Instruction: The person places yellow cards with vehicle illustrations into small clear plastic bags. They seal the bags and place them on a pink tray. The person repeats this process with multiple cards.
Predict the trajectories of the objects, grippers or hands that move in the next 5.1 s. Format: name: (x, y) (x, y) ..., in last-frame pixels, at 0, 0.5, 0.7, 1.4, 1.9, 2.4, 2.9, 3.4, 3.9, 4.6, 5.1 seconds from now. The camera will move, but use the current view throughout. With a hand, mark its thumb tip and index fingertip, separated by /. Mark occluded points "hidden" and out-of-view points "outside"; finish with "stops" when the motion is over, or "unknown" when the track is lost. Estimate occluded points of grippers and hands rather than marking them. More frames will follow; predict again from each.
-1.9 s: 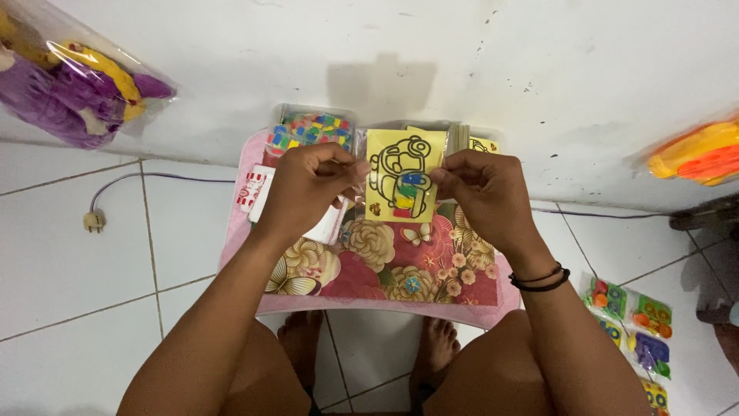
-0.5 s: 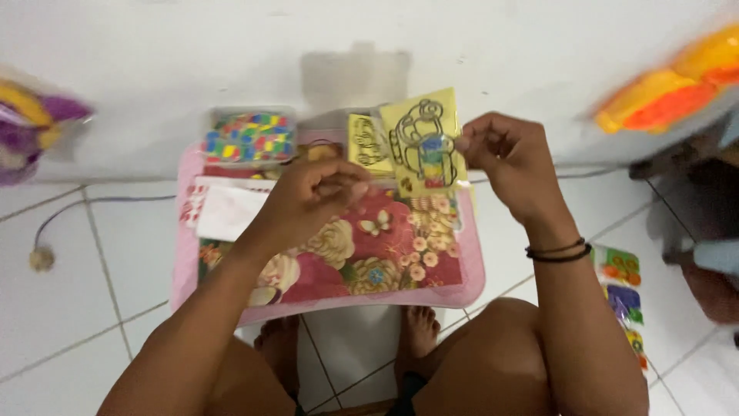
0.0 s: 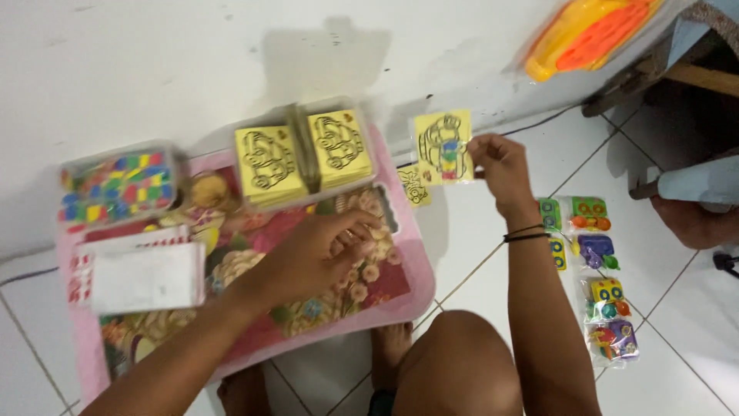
bagged yellow car card with colored packets: (443, 148) (423, 199) (420, 200) (420, 195) (418, 197) (429, 210) hidden hidden hidden hidden hidden
yellow card with car drawing: (267, 158) (267, 158) (267, 158) (267, 158) (267, 158) (267, 158) (267, 158) (272, 178) (276, 163) (148, 237) (179, 284)
left hand: (369, 245)/(382, 225) (420, 203)/(427, 206) (418, 200)/(424, 205) (409, 204)/(414, 213) (397, 208)/(401, 214) (325, 255)/(338, 249) (277, 270)/(286, 261) (216, 282)/(230, 265) (202, 290)/(217, 276) (150, 244)/(143, 194) (177, 265)/(205, 226)
right hand: (469, 144)/(467, 148) (441, 195)/(441, 196) (436, 199)/(438, 200) (421, 214)/(415, 194) (424, 211)/(422, 189) (428, 205)/(426, 199) (318, 200)/(312, 181) (292, 205)/(285, 184) (296, 162)/(283, 152) (279, 204)/(223, 179) (230, 263)/(211, 237)

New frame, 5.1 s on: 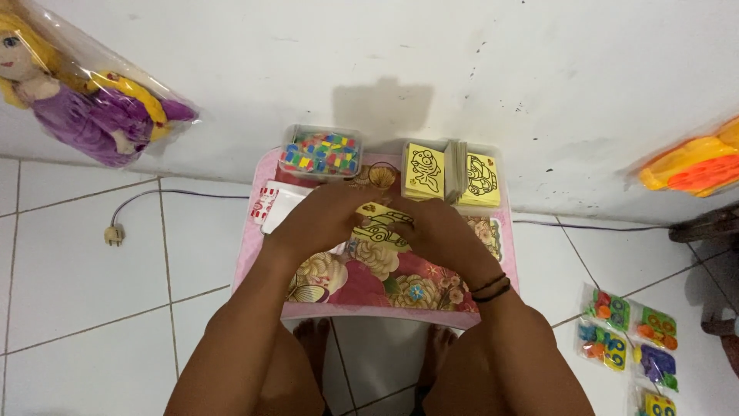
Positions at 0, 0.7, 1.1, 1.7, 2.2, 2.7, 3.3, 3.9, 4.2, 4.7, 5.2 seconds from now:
yellow card with car drawing: (382, 225) (396, 205) (362, 184) (359, 189) (355, 192) (359, 195) (359, 194) (363, 191) (365, 175) (366, 175) (362, 180)
left hand: (359, 216)/(387, 193) (382, 223)/(372, 190) (345, 193)/(333, 191) (344, 194)/(354, 179) (342, 197)/(353, 176) (347, 199)/(358, 178) (345, 197)/(358, 181) (347, 194)/(358, 172) (354, 179)/(347, 186) (356, 180)/(346, 186) (357, 185)/(351, 187)
right hand: (393, 227)/(382, 204) (415, 201)/(401, 192) (396, 207)/(398, 215) (357, 232)/(348, 222) (355, 208)/(337, 202) (353, 203)/(350, 195) (350, 203)/(348, 196) (369, 198)/(358, 192) (352, 206)/(351, 199) (354, 201)/(355, 193) (379, 210)/(370, 214)

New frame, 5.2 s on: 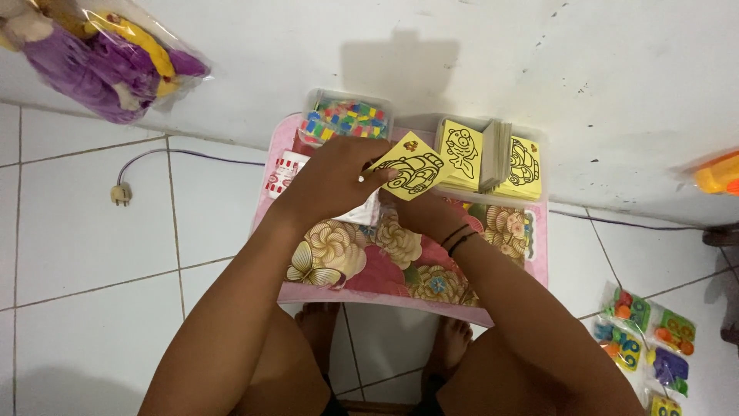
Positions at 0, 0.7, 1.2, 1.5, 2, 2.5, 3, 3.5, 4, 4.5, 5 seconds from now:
yellow card with car drawing: (406, 166) (410, 162) (401, 150) (406, 172) (434, 197) (431, 207) (441, 210) (496, 136) (495, 138) (493, 140) (514, 135)
small clear plastic bag: hidden hidden (429, 196) (444, 229) (439, 238) (431, 221) (431, 223) (432, 206) (433, 207) (426, 208) (423, 204)
left hand: (398, 170)/(390, 171) (393, 166)/(402, 133) (382, 155)/(395, 156) (393, 179)/(401, 187) (443, 212)/(437, 214) (428, 218)/(428, 217) (429, 209)/(423, 215) (426, 199)/(429, 200) (430, 192)/(437, 193) (424, 200)/(421, 200) (427, 192)/(421, 190)
right hand: (406, 192)/(396, 195) (446, 185)/(413, 174) (463, 191)/(449, 159) (465, 206)/(446, 152) (461, 212)/(460, 154) (488, 153)/(475, 132) (461, 180)/(436, 184) (518, 151)/(534, 125) (511, 157)/(541, 114) (515, 151)/(539, 121) (535, 148)/(562, 137)

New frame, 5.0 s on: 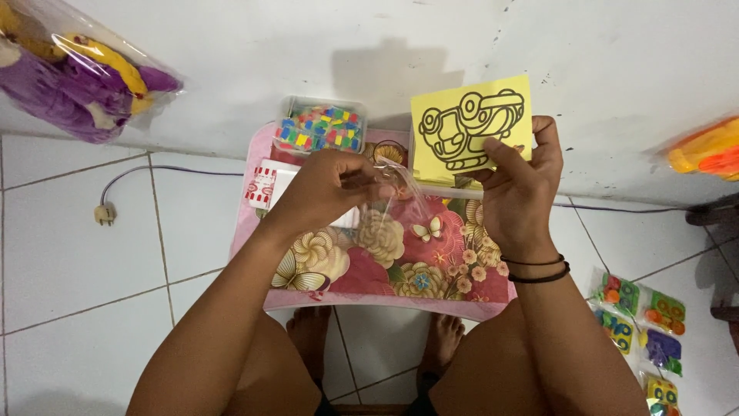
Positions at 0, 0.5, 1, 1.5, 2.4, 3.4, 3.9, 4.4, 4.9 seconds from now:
yellow card with car drawing: (471, 129) (449, 111) (460, 141) (450, 148) (444, 155) (430, 177) (413, 194) (406, 188) (395, 204)
small clear plastic bag: (389, 202) (391, 193) (385, 188) (387, 190) (389, 191) (394, 205) (396, 207) (400, 199) (399, 198)
left hand: (392, 191)/(388, 189) (379, 184)/(374, 183) (379, 185)/(373, 182) (374, 179)/(370, 180) (390, 192)/(400, 180) (387, 184)/(383, 142) (389, 193)/(391, 184) (399, 190)/(400, 180) (398, 186)/(403, 178)
right hand: (491, 141)/(517, 128) (471, 166)/(478, 103) (503, 133)/(495, 161) (487, 138)/(472, 147) (456, 150)/(447, 142) (439, 186)/(450, 166) (439, 180)/(443, 155) (441, 161)/(439, 154) (423, 179)/(436, 162)

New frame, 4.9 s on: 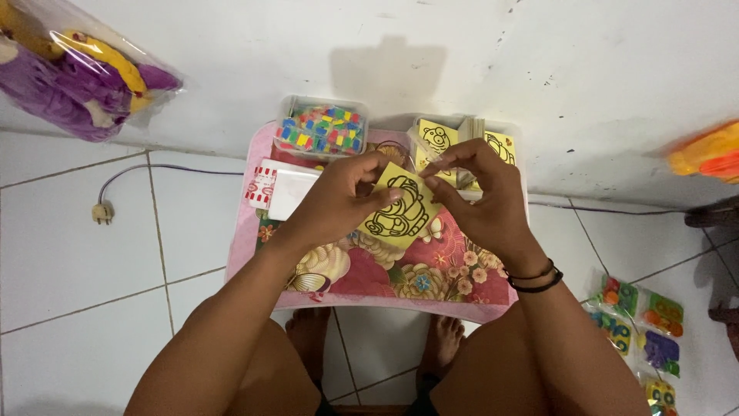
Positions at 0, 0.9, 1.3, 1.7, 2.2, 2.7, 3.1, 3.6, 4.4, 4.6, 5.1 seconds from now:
yellow card with car drawing: (398, 206) (395, 199) (398, 189) (395, 193) (395, 204) (396, 196) (405, 166) (322, 121) (296, 128) (296, 129) (302, 134)
small clear plastic bag: (402, 200) (400, 193) (405, 184) (404, 186) (408, 194) (410, 188) (419, 160) (334, 115) (308, 122) (308, 123) (315, 129)
left hand: (401, 188)/(406, 180) (403, 182)/(399, 155) (398, 200)/(406, 166) (400, 205)/(404, 169) (396, 220)/(401, 173) (399, 201)/(401, 164) (387, 174)/(378, 140) (294, 125)/(268, 89) (264, 130)/(240, 92) (264, 130)/(242, 92) (273, 135)/(252, 95)
right hand: (427, 181)/(440, 164) (419, 187)/(436, 146) (432, 170)/(449, 144) (428, 175)/(440, 153) (446, 174)/(457, 173) (426, 186)/(436, 170) (451, 157)/(470, 153) (431, 157)/(432, 150) (330, 176)/(349, 180) (344, 164)/(347, 172) (342, 154)/(342, 173)

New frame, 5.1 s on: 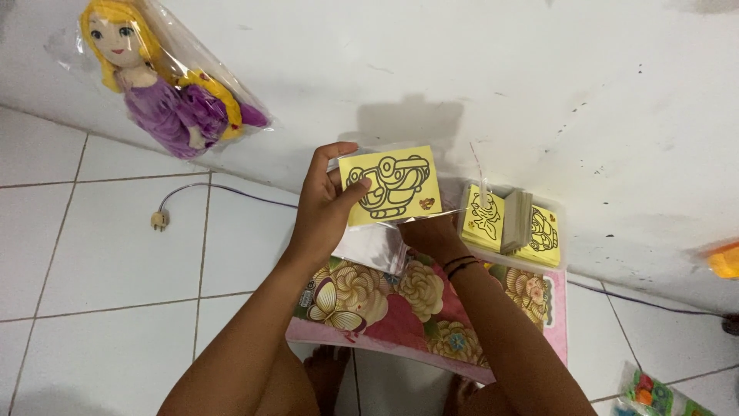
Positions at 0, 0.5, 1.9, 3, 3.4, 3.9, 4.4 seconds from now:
yellow card with car drawing: (389, 185) (398, 188) (462, 224) (458, 239) (463, 246) stops
small clear plastic bag: (401, 183) (410, 186) (478, 224) (472, 239) (477, 246) (472, 251) (474, 252)
strip of small multicolored packets: hidden hidden (515, 221) (483, 225) (482, 229) (469, 232) (459, 231)
left hand: (366, 182)/(354, 147) (373, 184)/(363, 150) (443, 216)/(440, 181) (460, 224)/(452, 215) (468, 234)/(459, 226) (459, 228)/(453, 233) (461, 232)/(451, 232)
right hand: (404, 205)/(401, 222) (431, 186)/(427, 185) (543, 225)/(540, 216) (519, 244)/(519, 235) (510, 229)/(527, 230) (500, 240)/(517, 215) (489, 239)/(502, 221)

